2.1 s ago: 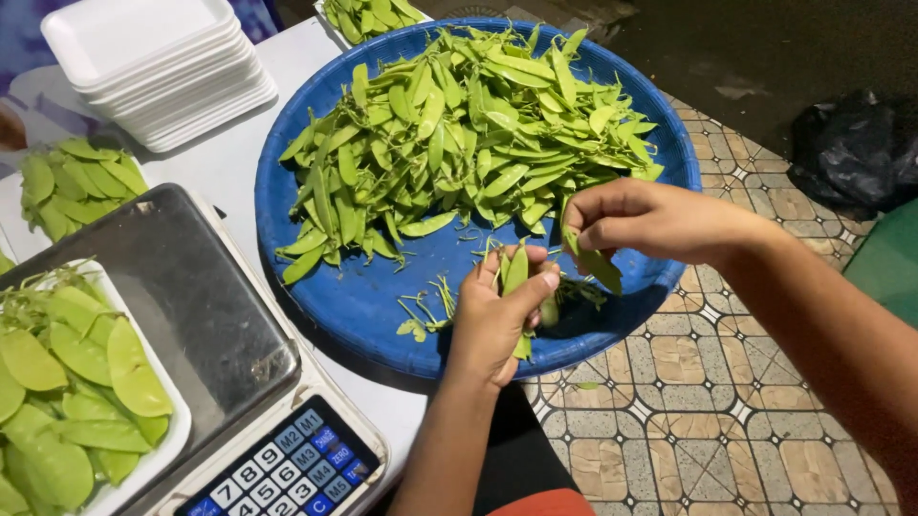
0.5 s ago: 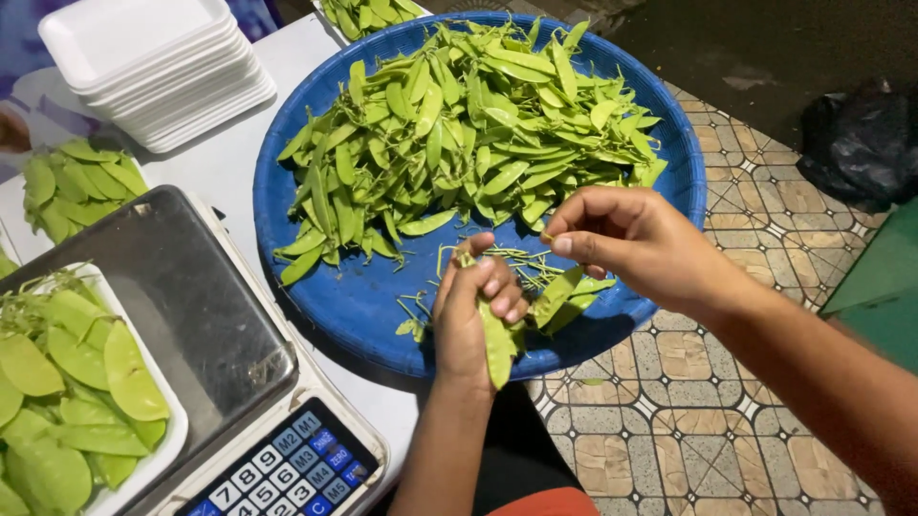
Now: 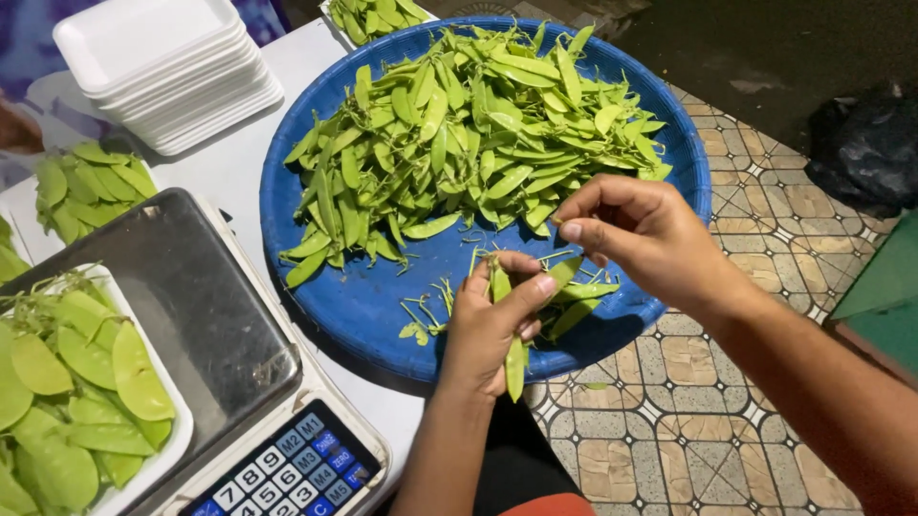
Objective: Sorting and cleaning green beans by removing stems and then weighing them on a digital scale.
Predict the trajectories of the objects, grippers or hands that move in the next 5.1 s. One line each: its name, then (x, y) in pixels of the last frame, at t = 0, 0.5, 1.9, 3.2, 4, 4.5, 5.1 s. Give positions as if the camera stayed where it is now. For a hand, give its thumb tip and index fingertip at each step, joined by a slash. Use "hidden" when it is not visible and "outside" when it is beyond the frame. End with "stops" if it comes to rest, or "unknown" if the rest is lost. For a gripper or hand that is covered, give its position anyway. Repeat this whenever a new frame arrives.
left hand: (552, 282)/(533, 268) (515, 255)/(490, 239) (554, 272)/(543, 263) (538, 260)/(515, 264) (531, 264)/(512, 253) (541, 275)/(526, 255) (560, 288)/(533, 260)
right hand: (561, 230)/(557, 221) (589, 220)/(584, 211) (580, 229)/(572, 236) (550, 264)/(545, 272) (626, 255)/(586, 234) (553, 258)/(566, 277) (562, 273)/(572, 285)

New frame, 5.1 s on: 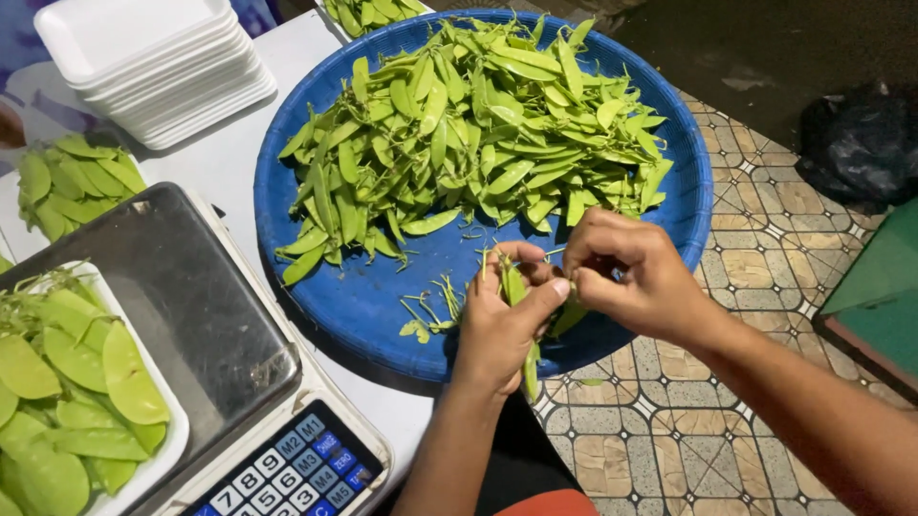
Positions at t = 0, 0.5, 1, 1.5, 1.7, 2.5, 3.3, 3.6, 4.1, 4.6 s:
bunch of green bean pods: (521, 315) (513, 318) (517, 323) (508, 319) (512, 319) (503, 310) (504, 313) (505, 311) stops
short green bean pod: hidden hidden (579, 290) (563, 259) (532, 256) hidden hidden hidden hidden hidden
flat green bean pod: hidden hidden hidden (572, 313) (572, 313) (572, 313) (572, 313) (569, 291) (564, 250) (511, 269)
left hand: (564, 282)/(536, 255) (557, 274)/(530, 252) (563, 276)/(533, 259) (497, 240)/(498, 240) (488, 242)/(502, 239) (481, 243)/(501, 229) (470, 239)/(501, 233) (471, 241)/(500, 234) (482, 245)/(499, 232) (516, 256)/(512, 240)
right hand: (567, 268)/(577, 279) (594, 244)/(577, 202) (574, 248)/(593, 258) (552, 281)/(563, 277) (532, 285)/(529, 272) (591, 277)/(592, 270) (586, 274)/(588, 272) (576, 316)/(569, 309) (569, 240)/(559, 237) (534, 256)/(520, 251)

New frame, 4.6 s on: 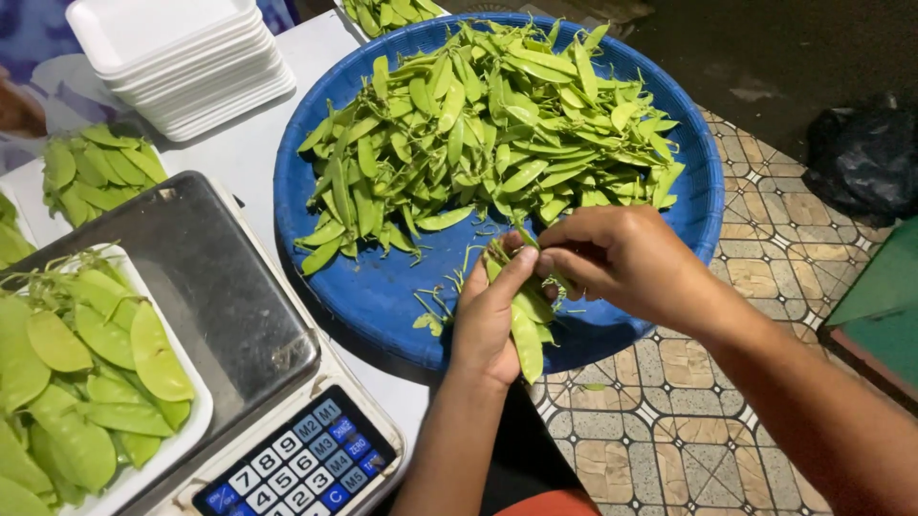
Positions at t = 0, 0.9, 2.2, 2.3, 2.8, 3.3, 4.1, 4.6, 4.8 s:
bunch of green bean pods: (524, 308) (528, 322) (517, 310) (513, 310) (510, 307) (516, 310) (513, 307) (516, 312) (515, 326)
flat green bean pod: (528, 265) (531, 302) hidden hidden hidden hidden hidden hidden hidden
broad green bean pod: hidden hidden hidden hidden hidden (532, 299) (524, 297) (530, 311) (519, 340)
long green bean pod: hidden hidden hidden hidden hidden hidden (549, 214) (531, 222) (550, 204)
slender green bean pod: hidden hidden hidden hidden hidden hidden (525, 216) (458, 263) (473, 242)
left hand: (530, 255)/(525, 240) (532, 251)/(554, 263) (478, 236)/(499, 229) (475, 238)/(496, 231) (465, 242)/(495, 231) (477, 236)/(499, 230) (465, 236)/(489, 233) (488, 244)/(489, 230) (505, 250)/(496, 238)
right hand: (550, 254)/(535, 249) (549, 234)/(536, 234) (548, 267)/(535, 245) (548, 235)/(545, 223) (559, 203)/(571, 207) (561, 259)/(551, 247) (575, 236)/(580, 250) (562, 238)/(565, 254) (588, 216)/(583, 226)

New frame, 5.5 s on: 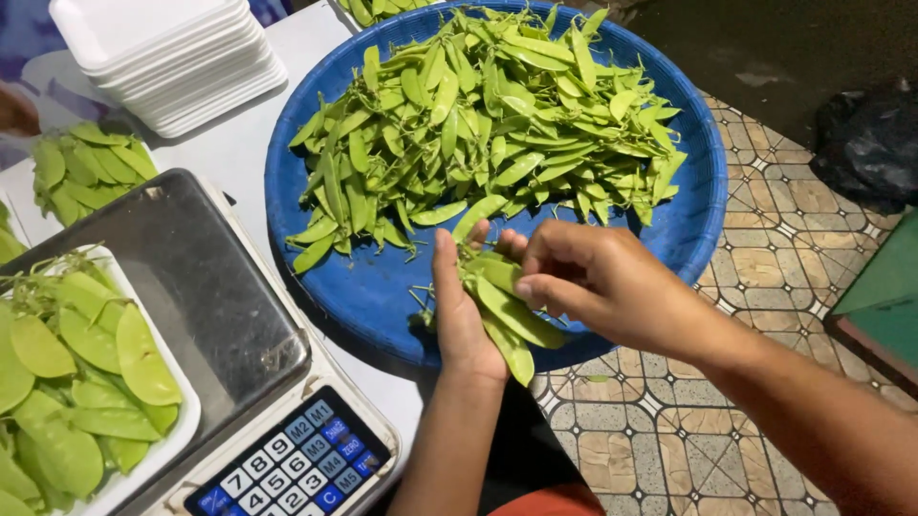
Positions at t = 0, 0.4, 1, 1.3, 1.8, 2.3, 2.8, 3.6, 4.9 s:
bunch of green bean pods: (505, 308) (479, 302) (481, 302) (489, 303) (495, 307) (502, 305) (498, 301) (498, 301) (508, 301)
long green bean pod: (516, 312) (493, 305) (500, 304) (508, 305) (514, 311) (525, 315) (530, 321) (532, 316) (545, 330)
slender green bean pod: (478, 216) (478, 216) (487, 183) hidden hidden hidden hidden hidden hidden
left hand: (441, 235)/(482, 228) (390, 254)/(450, 229) (396, 246)/(446, 230) (439, 242)/(450, 227) (455, 243)/(457, 227) (443, 237)/(468, 222) (439, 237)/(471, 222) (456, 236)/(471, 225) (493, 246)/(485, 220)
right hand: (521, 282)/(530, 287) (512, 227)/(499, 212) (525, 208)/(525, 207) (499, 204)/(505, 199) (517, 176)/(516, 165) (509, 252)/(498, 228) (531, 236)/(524, 222) (543, 203)/(508, 203) (536, 190)/(545, 185)

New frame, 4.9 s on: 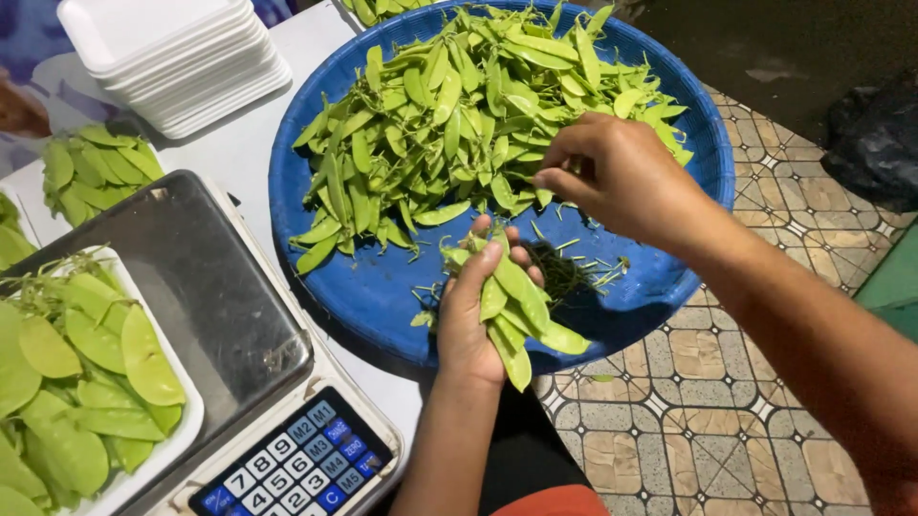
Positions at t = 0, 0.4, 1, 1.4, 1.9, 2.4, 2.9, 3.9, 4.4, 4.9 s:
bunch of green bean pods: (511, 302) (507, 304) (513, 309) (506, 302) (501, 302) (508, 313) (482, 340) (413, 393) (420, 428) (407, 456)
left hand: (495, 247)/(488, 220) (490, 248)/(484, 223) (471, 235)/(510, 226) (501, 251)/(478, 220) (494, 263)/(451, 230) (511, 286)/(460, 242) (506, 315)/(453, 265) (426, 406)/(381, 341) (432, 430)/(360, 344) (381, 435)/(382, 394)
right hand: (539, 190)/(548, 185) (603, 209)/(623, 210) (514, 253)/(490, 258) (574, 186)/(540, 170) (626, 271)/(575, 230) (638, 320)/(576, 255) (629, 329)/(565, 267) (459, 410)/(428, 367) (460, 440)/(438, 377) (434, 450)/(431, 386)

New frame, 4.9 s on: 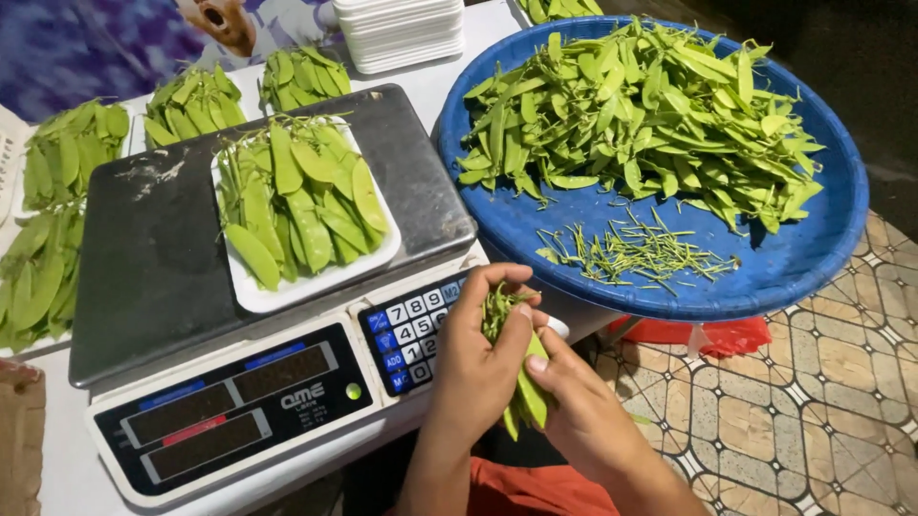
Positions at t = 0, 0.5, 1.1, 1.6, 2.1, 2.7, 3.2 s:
bunch of green bean pods: (518, 353) (480, 356) (414, 375) (396, 387) (403, 357) (372, 349) (435, 358)
left hand: (523, 309)/(531, 279) (488, 303)/(482, 282) (407, 304)/(405, 285) (382, 303)/(385, 295) (292, 348)/(287, 282) (336, 384)/(326, 337) (378, 397)/(359, 367)
right hand: (536, 361)/(531, 321) (491, 370)/(475, 316) (416, 328)/(394, 293) (391, 321)/(355, 327) (385, 325)/(356, 316) (362, 322)/(353, 303) (426, 330)/(405, 319)

